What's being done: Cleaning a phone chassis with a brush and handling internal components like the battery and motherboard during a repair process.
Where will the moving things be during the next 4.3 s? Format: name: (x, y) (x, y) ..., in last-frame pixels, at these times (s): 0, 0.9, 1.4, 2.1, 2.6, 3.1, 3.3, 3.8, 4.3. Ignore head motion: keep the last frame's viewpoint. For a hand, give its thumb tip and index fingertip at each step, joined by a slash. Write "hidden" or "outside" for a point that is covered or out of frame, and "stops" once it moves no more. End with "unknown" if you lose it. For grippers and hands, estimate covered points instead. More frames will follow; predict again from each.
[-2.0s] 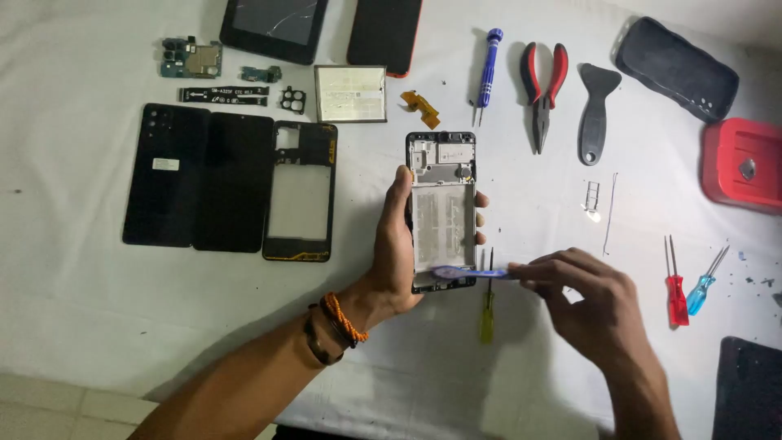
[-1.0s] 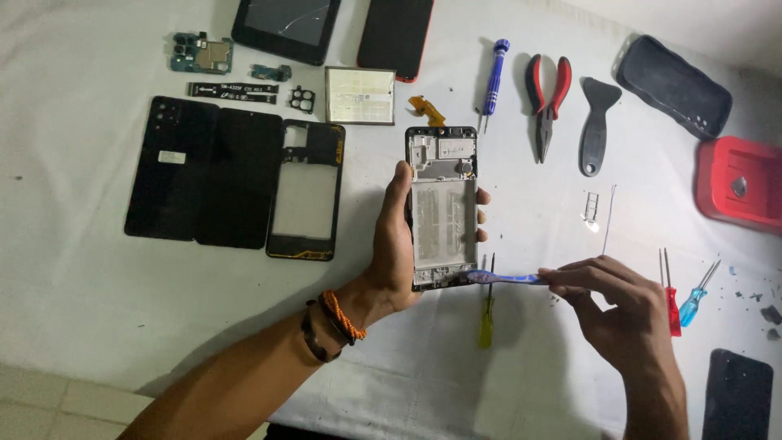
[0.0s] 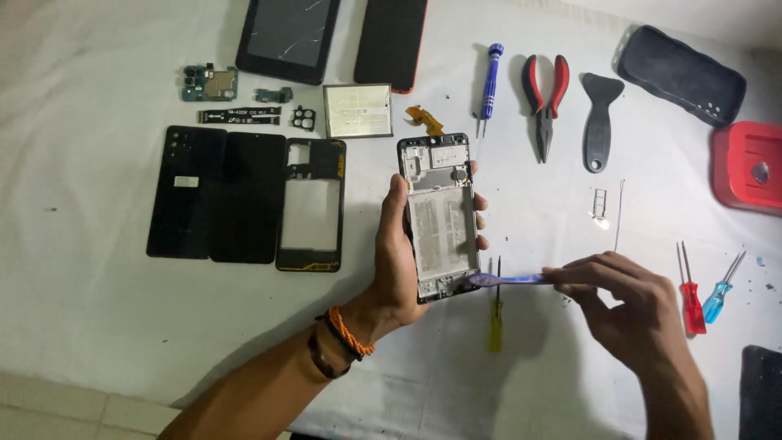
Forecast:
blue toothbrush: (535, 280) (491, 302) (494, 305) (489, 306) (507, 298) (520, 293) (535, 291) (539, 294) (550, 274)
left hand: (395, 174)/(475, 171) (391, 176)/(469, 169) (390, 177)/(469, 167) (390, 183)/(471, 170) (392, 184)/(469, 177) (383, 176)/(465, 167) (385, 174)/(469, 167) (387, 173)/(476, 166) (455, 191)/(480, 200)
right hand: (558, 282)/(548, 279) (517, 298)/(501, 300) (520, 295)/(514, 303) (519, 292)/(506, 303) (529, 286)/(527, 292) (546, 276)/(541, 287) (554, 279)/(554, 284) (559, 278)/(553, 281) (564, 280)/(559, 268)

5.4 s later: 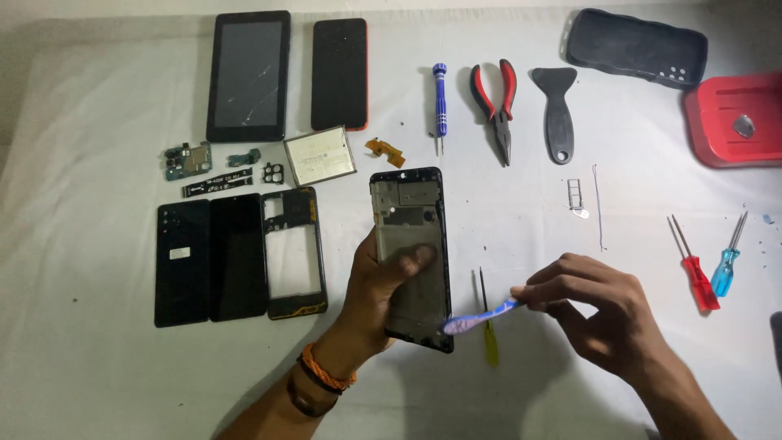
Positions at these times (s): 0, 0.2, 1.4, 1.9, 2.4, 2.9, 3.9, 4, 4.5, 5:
phone chassis with silver interior: (412, 258) (441, 284) (426, 253) (437, 262) (401, 230) (409, 245) (409, 254) (413, 250) (414, 250) (406, 247)
blue toothbrush: (508, 304) (539, 255) (703, 163) (664, 169) (652, 161) (650, 158) (642, 154) (643, 155) (650, 159) (648, 160)
left hand: (426, 257)/(429, 226) (458, 283)/(455, 257) (441, 248)/(437, 224) (457, 261)/(445, 224) (409, 215)/(397, 194) (425, 241)/(381, 183) (435, 252)/(377, 188) (453, 271)/(390, 192) (439, 265)/(390, 196) (439, 263)/(388, 195)
right hand: (530, 297)/(520, 305) (559, 260)/(551, 257) (705, 201)/(706, 169) (678, 194)/(678, 173) (660, 186)/(668, 171) (655, 185)/(664, 168) (642, 181)/(660, 169) (642, 183)/(663, 168) (651, 182)/(658, 171) (655, 175)/(666, 160)

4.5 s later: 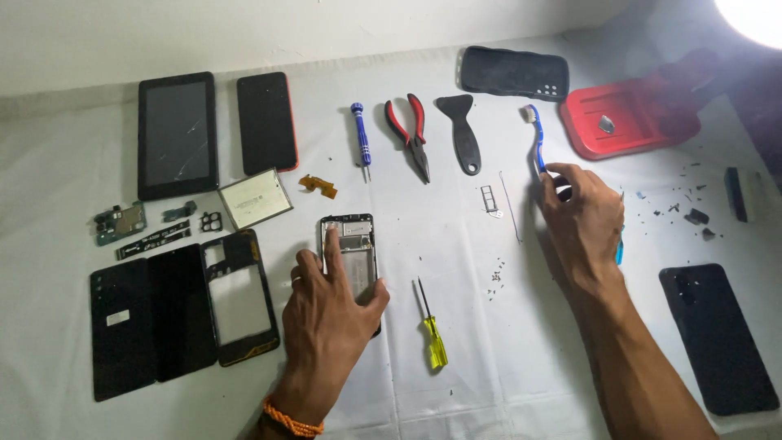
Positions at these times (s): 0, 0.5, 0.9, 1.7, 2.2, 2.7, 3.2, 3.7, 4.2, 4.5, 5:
silver phone battery: (255, 199) (255, 199) (255, 199) (255, 199) (255, 199) (255, 199) (262, 194) (281, 204) (398, 281) (433, 240) (404, 291)
left hand: (382, 282)/(327, 226) (381, 280)/(324, 225) (379, 285)/(374, 248) (431, 316)/(428, 292) (446, 336)/(440, 302) (299, 229)/(295, 204) (262, 217)/(253, 170) (279, 203)/(269, 189) (393, 286)/(388, 256) (319, 248)/(315, 218) (327, 264)/(321, 225)
right hand: (547, 180)/(550, 170) (548, 174)/(553, 161) (506, 238)/(499, 228) (465, 286)/(454, 295) (454, 316)/(446, 298) (462, 295)/(447, 288) (453, 300)/(448, 284) (445, 302)/(440, 289) (422, 277)/(411, 271) (466, 248)/(460, 239) (428, 312)/(433, 308)

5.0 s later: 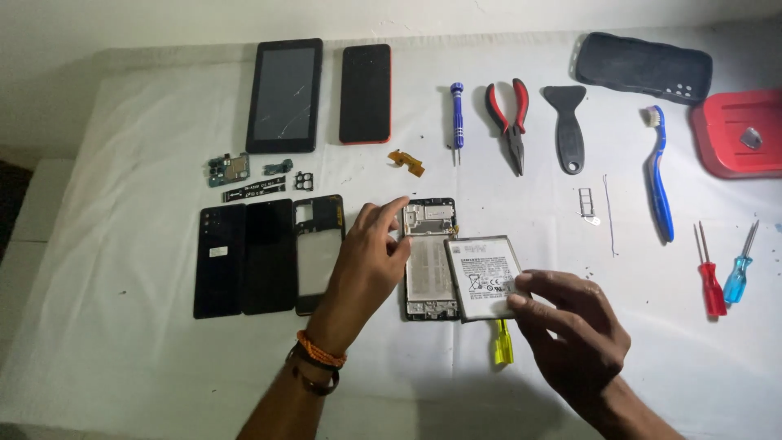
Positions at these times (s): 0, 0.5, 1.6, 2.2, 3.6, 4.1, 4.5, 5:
silver phone battery: (485, 277) (472, 260) (479, 257) (457, 274) (435, 266) (448, 286) (451, 286) (446, 277)
left hand: (407, 237)/(407, 198) (457, 268)/(470, 236) (458, 259)/(468, 250) (419, 231)/(485, 222) (387, 235)/(457, 216) (401, 255)/(472, 239) (404, 252)/(472, 239) (399, 241)/(468, 225)
right hand: (507, 304)/(516, 301) (496, 294)/(494, 292) (500, 267)/(483, 257) (476, 291)/(454, 268) (486, 305)/(481, 317) (466, 319)/(474, 347) (486, 305)/(481, 364) (490, 295)/(473, 303)

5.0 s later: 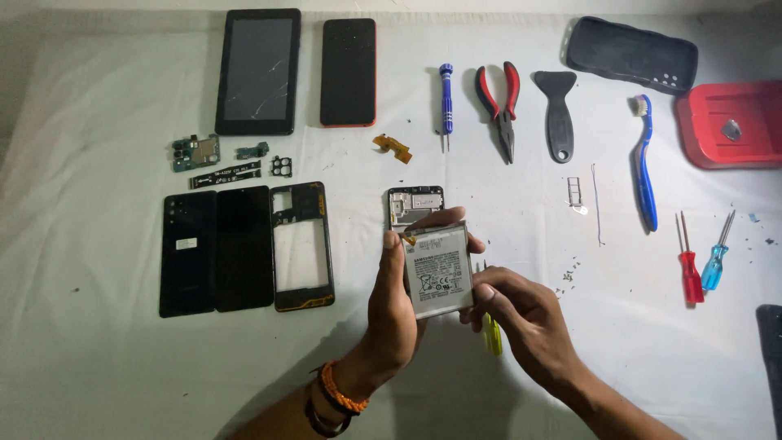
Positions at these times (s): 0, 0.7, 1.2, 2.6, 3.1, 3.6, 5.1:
silver phone battery: (439, 271) (455, 270) (483, 290) (483, 313) (480, 298) (486, 300) (479, 303)
left hand: (390, 234)/(462, 215) (471, 271)/(485, 232) (499, 301)/(499, 257) (502, 312)/(511, 276) (498, 309)/(487, 278) (499, 320)/(496, 284) (497, 305)/(483, 288)
right hand: (481, 288)/(463, 296) (483, 293)/(470, 300) (535, 270)/(518, 263) (531, 282)/(536, 282) (528, 276)/(526, 273) (534, 275)/(542, 277) (545, 283)/(533, 288)

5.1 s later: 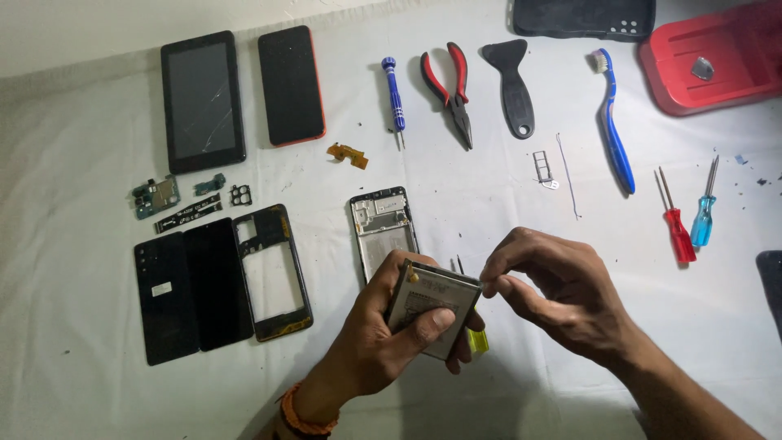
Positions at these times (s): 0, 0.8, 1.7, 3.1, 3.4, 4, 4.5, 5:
left hand: (447, 311)/(436, 294) (448, 303)/(436, 281) (454, 308)/(443, 280) (449, 291)/(441, 269) (450, 295)/(440, 277) (462, 314)/(451, 287) (455, 304)/(441, 281) (458, 311)/(445, 286)
right hand: (496, 279)/(488, 285) (478, 277)/(472, 285) (482, 278)/(481, 286) (476, 270)/(467, 280) (476, 271)/(468, 278) (505, 276)/(492, 284) (494, 273)/(476, 283) (488, 273)/(485, 284)

